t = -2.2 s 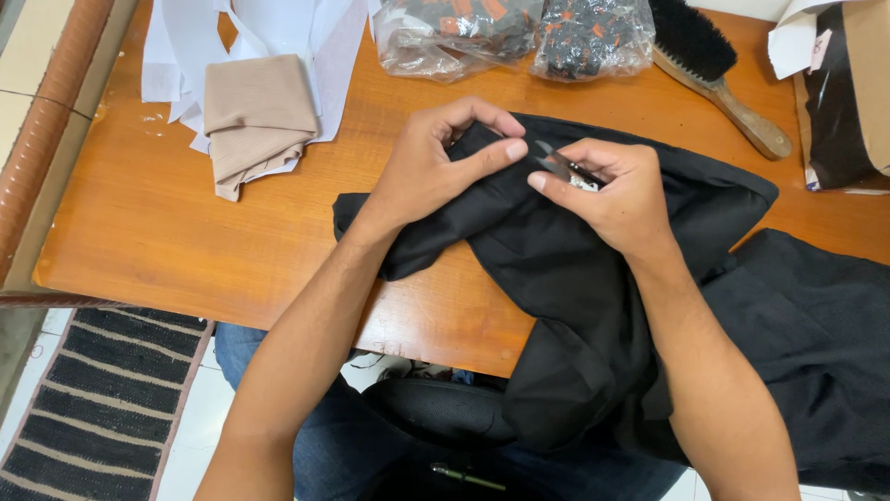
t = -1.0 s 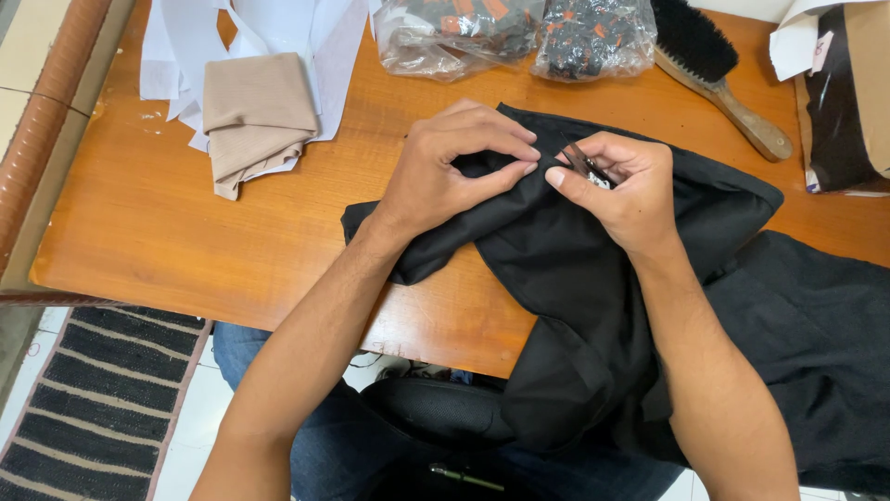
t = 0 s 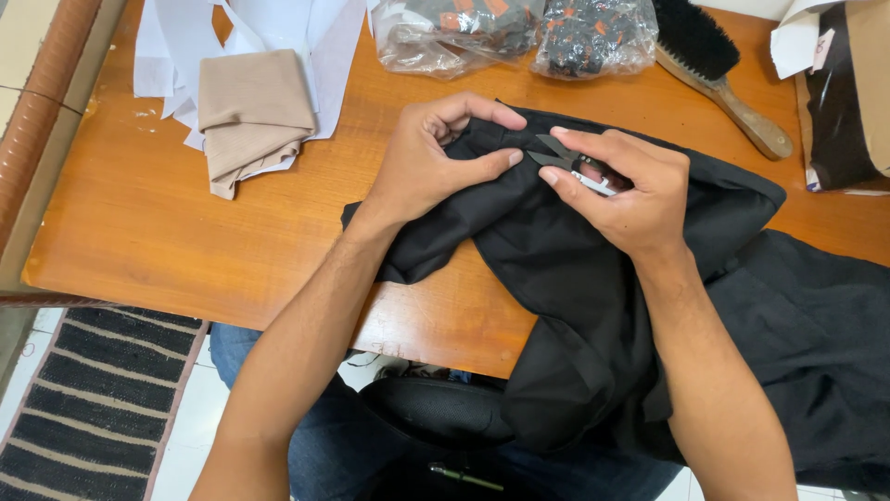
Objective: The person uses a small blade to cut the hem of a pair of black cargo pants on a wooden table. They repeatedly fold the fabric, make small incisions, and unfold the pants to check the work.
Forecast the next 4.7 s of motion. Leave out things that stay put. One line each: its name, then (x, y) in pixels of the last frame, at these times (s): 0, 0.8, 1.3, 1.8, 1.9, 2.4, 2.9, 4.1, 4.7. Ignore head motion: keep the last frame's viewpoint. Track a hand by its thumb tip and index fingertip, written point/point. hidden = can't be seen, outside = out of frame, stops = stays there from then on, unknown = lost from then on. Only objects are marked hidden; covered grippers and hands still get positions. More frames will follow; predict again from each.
left hand: (521, 156)/(521, 111) (522, 158)/(525, 114) (523, 161)/(526, 117) (521, 163)/(528, 119) (522, 163)/(527, 119) (520, 174)/(535, 124) (516, 174)/(534, 120) stops
right hand: (542, 159)/(552, 132) (544, 162)/(552, 138) (546, 160)/(554, 132) (546, 164)/(550, 141) (549, 159)/(556, 138) (544, 176)/(551, 151) stops

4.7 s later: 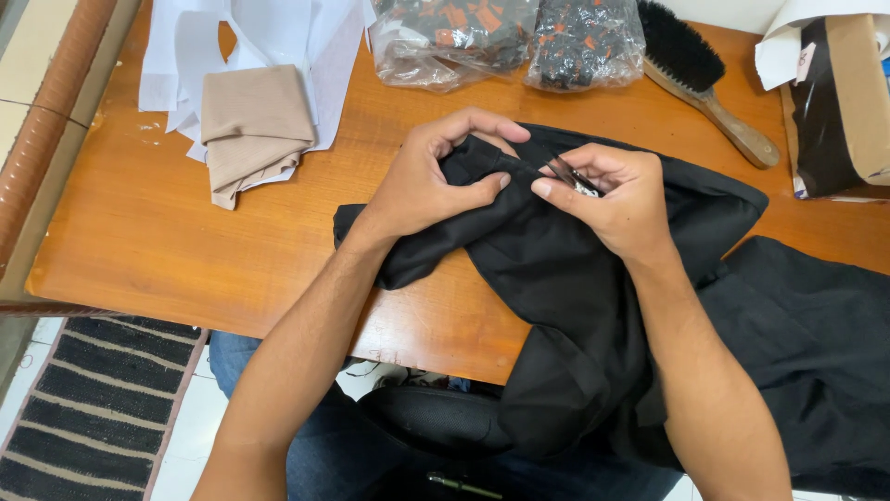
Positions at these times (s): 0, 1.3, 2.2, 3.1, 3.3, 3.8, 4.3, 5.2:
small thread snips: (573, 178) (584, 176) (569, 182) (569, 182) (569, 182) (573, 184) (601, 134) (581, 171)
left hand: (508, 177)/(522, 131) (518, 158)/(523, 135) (518, 171)/(525, 147) (520, 173)/(526, 150) (520, 175)/(526, 150) (520, 174)/(525, 151) (518, 166)/(521, 139) (522, 153)/(497, 178)
right hand: (536, 183)/(544, 166) (543, 167)/(560, 149) (540, 170)/(546, 146) (542, 172)/(548, 149) (543, 172)/(549, 149) (550, 168)/(550, 155) (592, 141)/(587, 114) (547, 164)/(545, 167)

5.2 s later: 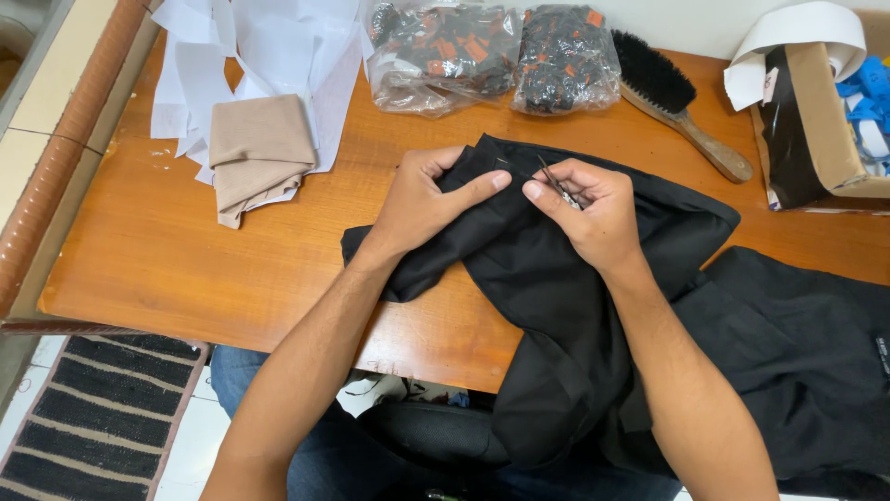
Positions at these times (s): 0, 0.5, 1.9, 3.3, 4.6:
black cargo pants: (587, 306) (593, 315) (600, 350) (598, 316) (593, 310)
small thread snips: (562, 188) (599, 145) (800, 219) (662, 152) (645, 178)
left hand: (506, 172)/(484, 195) (468, 150)/(510, 134) (184, 183)/(179, 232) (553, 203)/(553, 186) (546, 215)/(549, 201)
right hand: (530, 182)/(529, 184) (577, 147)/(562, 163) (741, 270)/(807, 235) (602, 202)/(660, 174) (597, 194)/(611, 179)

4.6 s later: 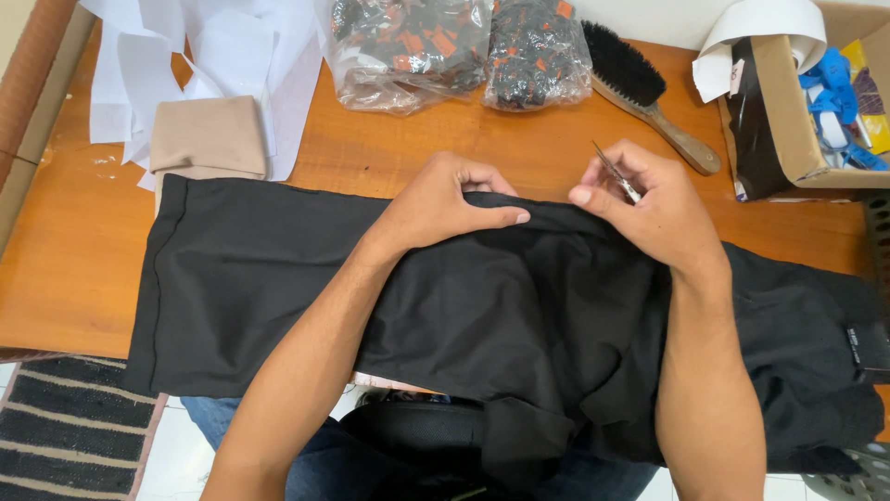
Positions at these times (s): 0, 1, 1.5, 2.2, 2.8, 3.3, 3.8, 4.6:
black cargo pants: (570, 313) (567, 320) (561, 325) (570, 316) (569, 307) (541, 315) (534, 316) (534, 314)
small thread snips: (619, 177) (618, 173) (614, 171) (627, 166) (650, 134) (480, 202) (470, 218) (473, 221)
left hand: (520, 219)/(524, 204) (235, 199)/(229, 192) (187, 182)/(189, 179) (211, 190)/(214, 185) (353, 184)/(356, 173) (421, 221)/(431, 204) (424, 227)/(433, 211) (426, 227)/(438, 210)
right hand: (571, 194)/(585, 178) (583, 195)/(586, 191) (580, 192)/(588, 191) (593, 186)/(603, 187) (618, 122)/(620, 96) (447, 214)/(445, 171) (439, 222)/(434, 199) (444, 223)/(439, 208)

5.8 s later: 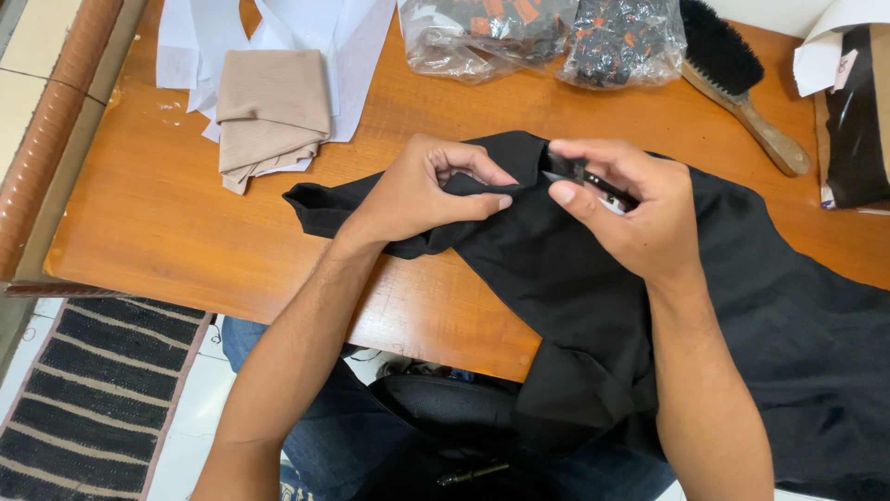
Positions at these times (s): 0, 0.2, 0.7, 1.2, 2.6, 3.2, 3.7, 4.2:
small thread snips: (587, 184) (568, 187) (581, 175) (573, 178) (582, 176) (543, 180) stops
left hand: (509, 203)/(522, 181) (507, 200)/(514, 177) (491, 171)/(495, 152) (498, 163)/(496, 161) (505, 171)/(501, 170) (502, 181)/(489, 191) (512, 188)/(508, 187) (516, 188)/(515, 181)
right hand: (555, 181)/(555, 146) (532, 203)/(539, 150) (547, 182)/(553, 182) (540, 183)/(546, 185) (544, 170)/(543, 167) (553, 169)/(533, 175) (552, 176)/(537, 181) (550, 178)/(535, 183)

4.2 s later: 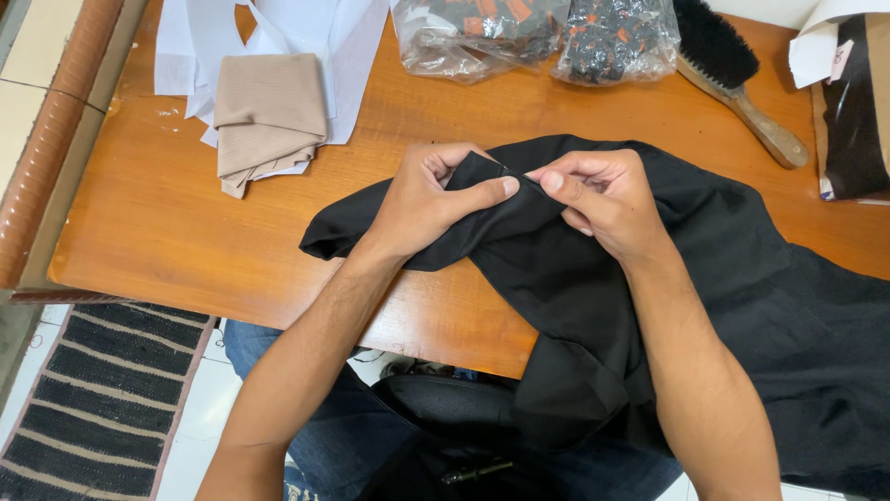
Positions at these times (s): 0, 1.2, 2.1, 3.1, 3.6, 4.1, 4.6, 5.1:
black cargo pants: (612, 303) (613, 304) (614, 304) (615, 304) (621, 310) (614, 307) (626, 327) (630, 327)
small thread snips: (540, 184) (540, 183) (539, 183) (536, 182) (581, 140) (615, 150) (638, 168) (662, 165)
left hand: (512, 185)/(511, 179) (520, 190)/(516, 183) (519, 194)/(516, 189) (520, 196)/(514, 196) (501, 184)/(497, 180) (241, 104)/(232, 123) (308, 161)/(286, 114) (532, 177)/(543, 162)
right hand: (546, 175)/(531, 179) (544, 176)/(528, 183) (544, 172)/(529, 182) (539, 171)/(529, 184) (575, 153)/(563, 126) (589, 147)/(606, 154) (611, 174)/(627, 165) (631, 170)/(649, 167)

